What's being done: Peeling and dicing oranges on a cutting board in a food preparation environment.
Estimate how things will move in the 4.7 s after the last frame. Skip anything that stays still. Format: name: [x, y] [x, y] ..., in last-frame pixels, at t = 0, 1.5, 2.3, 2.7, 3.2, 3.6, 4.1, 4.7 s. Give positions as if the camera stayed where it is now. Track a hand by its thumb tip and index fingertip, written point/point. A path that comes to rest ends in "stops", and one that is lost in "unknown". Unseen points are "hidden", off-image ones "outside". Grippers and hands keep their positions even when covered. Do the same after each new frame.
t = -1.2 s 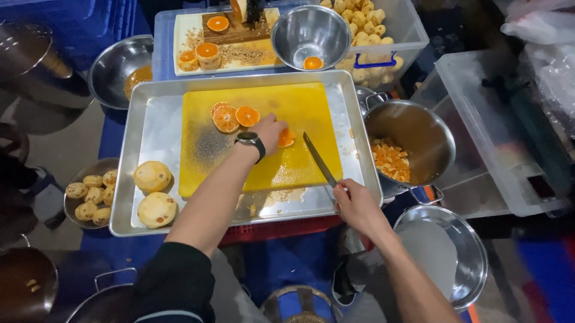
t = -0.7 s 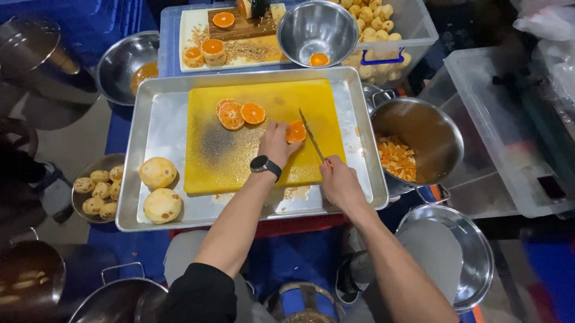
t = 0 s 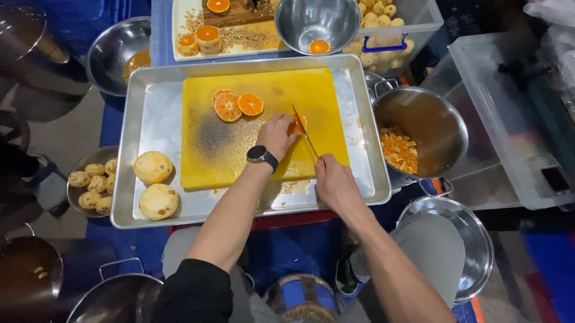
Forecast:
kitchen knife: [307, 137] [322, 135] [308, 139] [310, 154] [308, 155] [296, 148] [286, 135] [282, 139]
peeled orange slice: [297, 126] [300, 118] [312, 119] stops
peeled orange slice: [251, 104] [251, 104] [278, 125] [277, 130] [277, 137] [280, 131] stops
left hand: [297, 136]/[294, 124] [291, 128]/[291, 121] [272, 137]/[277, 106] [280, 140]/[271, 121] [275, 141]/[271, 128] [274, 130]/[271, 125] [275, 133]/[268, 127] [272, 134]/[268, 129]
right hand: [318, 161]/[317, 164] [332, 163]/[329, 167] [322, 164]/[320, 166] [326, 179]/[325, 179] [328, 184]/[324, 180] [312, 174]/[311, 173] [302, 158]/[301, 163] [296, 161]/[296, 166]

